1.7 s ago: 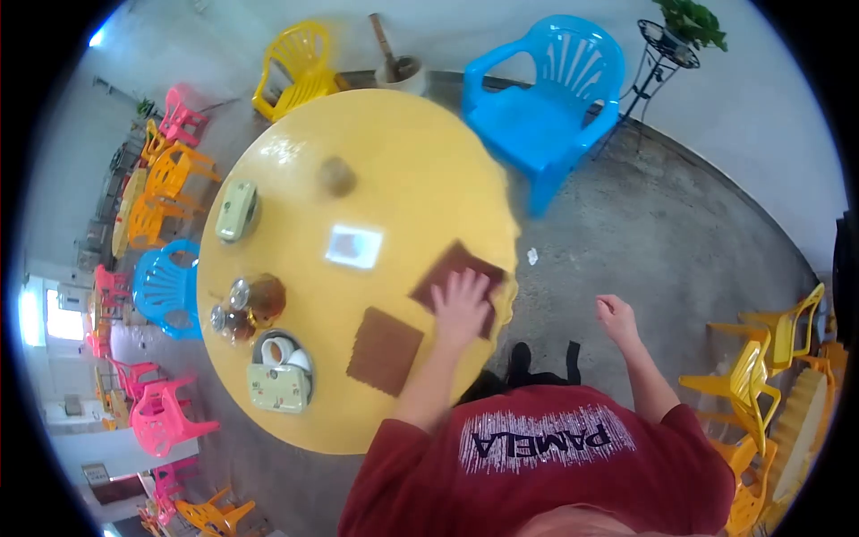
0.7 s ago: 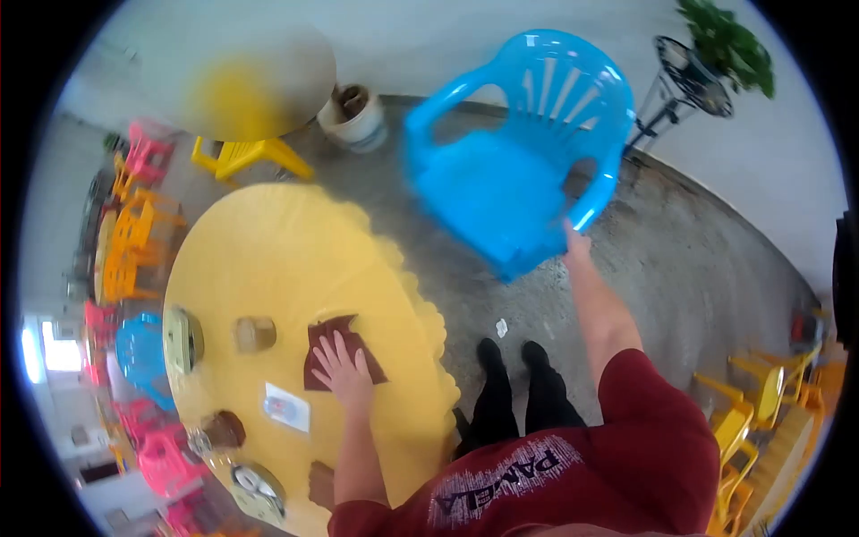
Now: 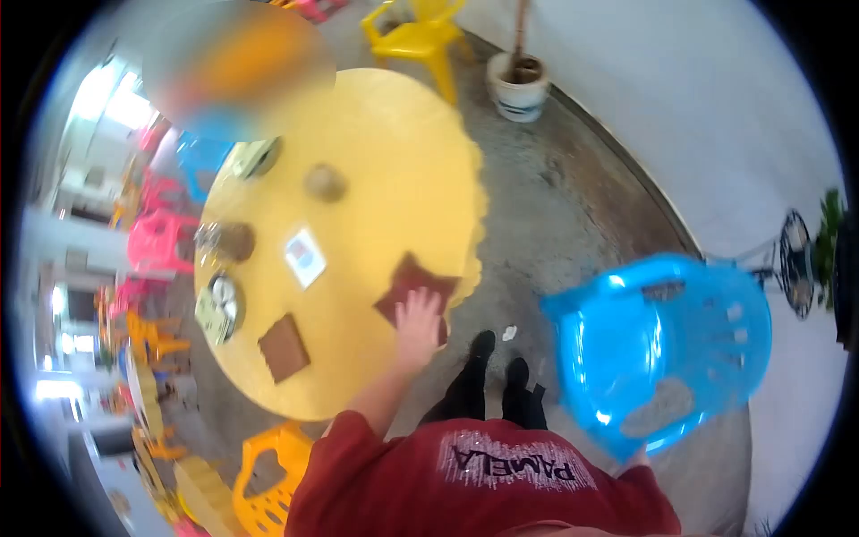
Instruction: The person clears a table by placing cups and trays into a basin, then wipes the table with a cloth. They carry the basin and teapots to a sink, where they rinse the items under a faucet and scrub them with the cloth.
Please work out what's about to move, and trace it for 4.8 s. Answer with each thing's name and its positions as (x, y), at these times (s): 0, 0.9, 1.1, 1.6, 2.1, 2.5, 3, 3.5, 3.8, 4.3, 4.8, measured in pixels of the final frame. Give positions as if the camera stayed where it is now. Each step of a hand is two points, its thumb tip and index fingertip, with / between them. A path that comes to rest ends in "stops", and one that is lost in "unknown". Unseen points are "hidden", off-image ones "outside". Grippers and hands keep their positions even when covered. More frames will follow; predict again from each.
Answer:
dark red cloth: (416, 293) (365, 327) (402, 294) (369, 382) (319, 486) (306, 509) (250, 494) (208, 434) (189, 408) (182, 347) (202, 282)
blue plastic armchair: (647, 349) hidden hidden hidden hidden hidden hidden (603, 424) stops
left hand: (436, 319)/(434, 296) (382, 336)/(382, 321) (389, 293)/(394, 279) (361, 386)/(363, 368) (315, 482)/(314, 474) (295, 519)/(294, 509) (238, 503)/(242, 492) (198, 433)/(201, 429) (179, 404)/(184, 398) (173, 338)/(177, 333) (198, 271)/(206, 266)
right hand: (647, 432)/(644, 438) (469, 292)/(469, 263) (410, 307)/(395, 278) (366, 377)/(343, 367) (317, 488)/(309, 488) (283, 425)/(283, 421) (228, 419)/(230, 417) (218, 388)/(222, 387) (218, 372)/(222, 373) (237, 304)/(247, 302) (209, 277)/(219, 274)

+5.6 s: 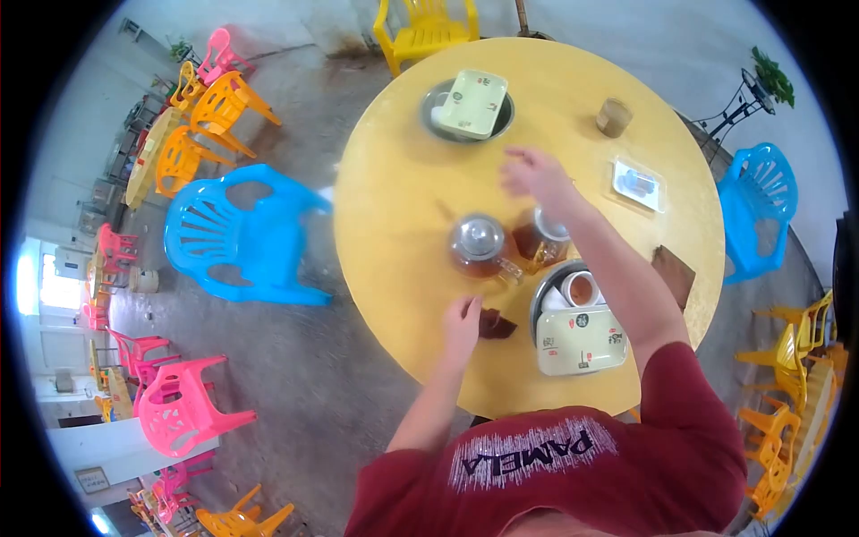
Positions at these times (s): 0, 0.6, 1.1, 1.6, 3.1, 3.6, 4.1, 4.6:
dark red cloth: (494, 324) (481, 329) (485, 329) (534, 304) (411, 473) (316, 533) (238, 504) (171, 446)
round glass teapot: (479, 246) (479, 246) (479, 246) (480, 246) (329, 449) (272, 518) (223, 517) (161, 465)
faceted glass teapot: (541, 236) (541, 236) (541, 236) (548, 230) (383, 388) (300, 475) (242, 481) (180, 441)
metal basin with tray and cups: (467, 110) (463, 110) (441, 116) (545, 132) (683, 269) (334, 330) (199, 342) (150, 322)
left hand: (480, 301)/(481, 299) (467, 315)/(466, 314) (475, 314)/(471, 313) (535, 282)/(523, 268) (384, 461)/(383, 464) (297, 526)/(300, 528) (229, 504)/(234, 510) (165, 449)/(167, 453)
right hand: (511, 165)/(507, 163) (483, 130)/(474, 129) (465, 136)/(457, 135) (602, 167)/(588, 159) (663, 295)/(652, 280) (321, 362)/(320, 350) (212, 339)/(211, 333) (156, 316)/(158, 313)

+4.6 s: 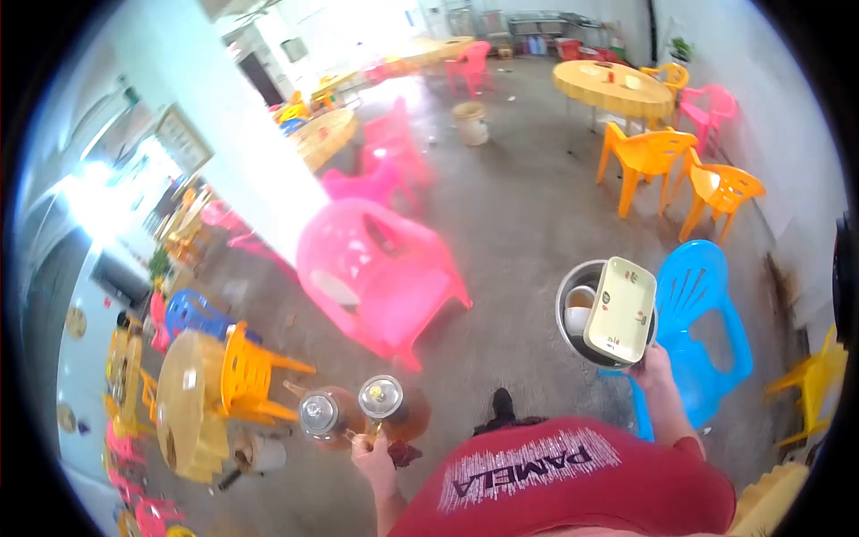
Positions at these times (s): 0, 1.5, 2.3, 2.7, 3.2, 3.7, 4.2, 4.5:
dark red cloth: (404, 454) (483, 88) (487, 58) (497, 49) (501, 38) (509, 33) (512, 29) (516, 25)
round glass teapot: (329, 416) (459, 82) (470, 54) (481, 46) (489, 36) (499, 31) (501, 26) (507, 23)
faceted glass teapot: (393, 407) (484, 86) (487, 58) (497, 49) (501, 39) (510, 34) (511, 29) (516, 25)
metal basin with tray and cups: (607, 311) (560, 81) (540, 51) (545, 44) (538, 36) (546, 31) stops
left hand: (380, 432)/(377, 443) (475, 82)/(474, 83) (482, 55)/(481, 56) (492, 46)/(491, 47) (497, 37)/(497, 37) (506, 31)/(506, 32) (508, 27)/(508, 27) (513, 24)/(513, 23)
right hand: (635, 341)/(633, 334) (569, 86)/(571, 87) (547, 53)/(548, 55) (550, 45)/(552, 47) (543, 37)/(544, 38) (549, 32)/(550, 33) stops

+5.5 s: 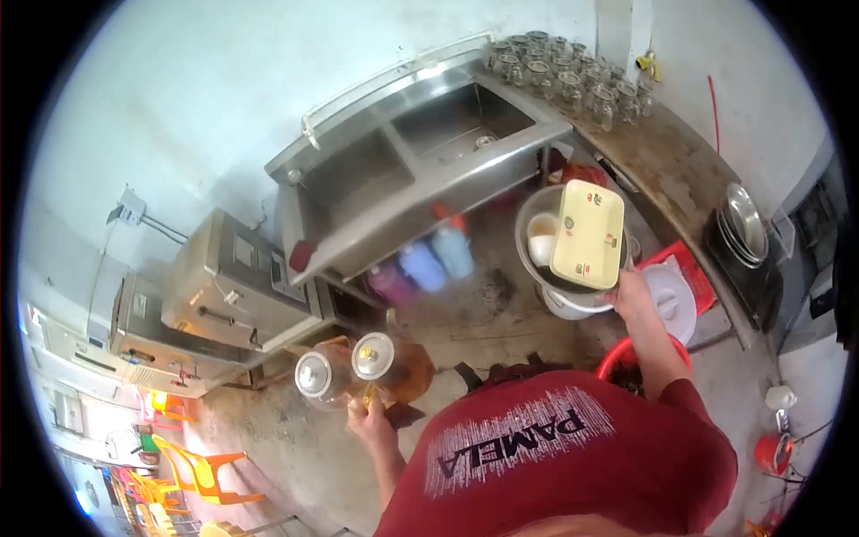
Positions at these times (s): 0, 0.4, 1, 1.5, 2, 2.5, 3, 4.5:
dark red cloth: (403, 415) (386, 282) (372, 220) (346, 224) (342, 239) (353, 199) (432, 148) (471, 155)
round glass teapot: (326, 375) (319, 266) (312, 235) (296, 233) (298, 242) (321, 189) (403, 130) (434, 153)
faceted glass teapot: (392, 365) (376, 251) (359, 209) (342, 213) (345, 227) (366, 188) (444, 141) (463, 146)
metal basin with tray and cups: (573, 236) (489, 120) (432, 125) (360, 168) (378, 193) stops
left hand: (374, 397)/(373, 395) (362, 265)/(361, 265) (349, 219)/(345, 218) (327, 220)/(322, 221) (328, 235)/(325, 238) (347, 189)/(342, 194) (425, 136)/(419, 140) (463, 142)/(456, 150)
right hand: (611, 263)/(605, 256) (519, 124)/(516, 123) (453, 124)/(453, 127) (380, 166)/(380, 169) (388, 197)/(393, 197) (387, 165)/(386, 174) (506, 132)/(503, 141) (532, 137)/(533, 145)

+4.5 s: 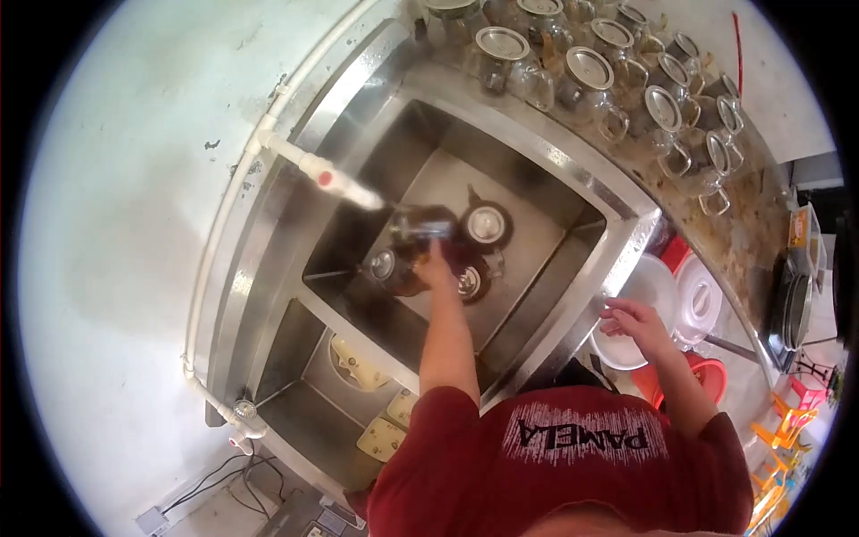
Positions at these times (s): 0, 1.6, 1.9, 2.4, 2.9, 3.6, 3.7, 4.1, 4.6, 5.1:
dark red cloth: (458, 258) hidden hidden (556, 299) (530, 332) (353, 439) (357, 447) (340, 467) (307, 413) (303, 407)
left hand: (433, 240)/(425, 252) (554, 327)/(557, 311) unknown
right hand: (618, 313)/(609, 304) (589, 235)/(592, 234) unknown

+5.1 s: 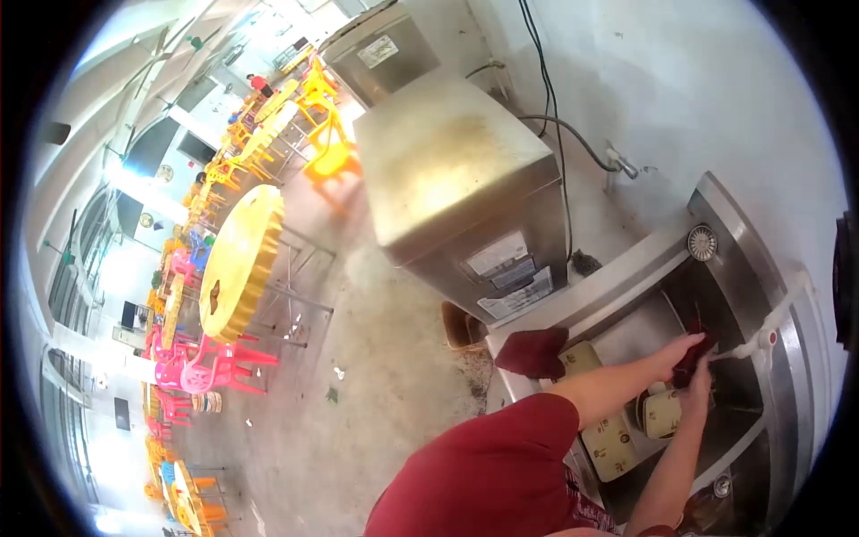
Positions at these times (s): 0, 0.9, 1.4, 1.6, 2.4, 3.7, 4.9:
dark red cloth: (691, 360) (655, 361) (672, 346) (671, 351) (669, 373) (671, 365) (681, 358)
left hand: (698, 345)/(704, 343) (670, 346)/(674, 350) (665, 333)/(669, 338) (677, 346)/(681, 353) (672, 359)/(675, 358) (677, 356)/(682, 354) (692, 348)/(693, 350)
right hand: (704, 350)/(695, 340) (667, 342)/(668, 345) (678, 350)/(684, 342) (671, 348)/(672, 349) (715, 349)/(702, 356) (714, 344)/(700, 352) (694, 362)/(698, 357)

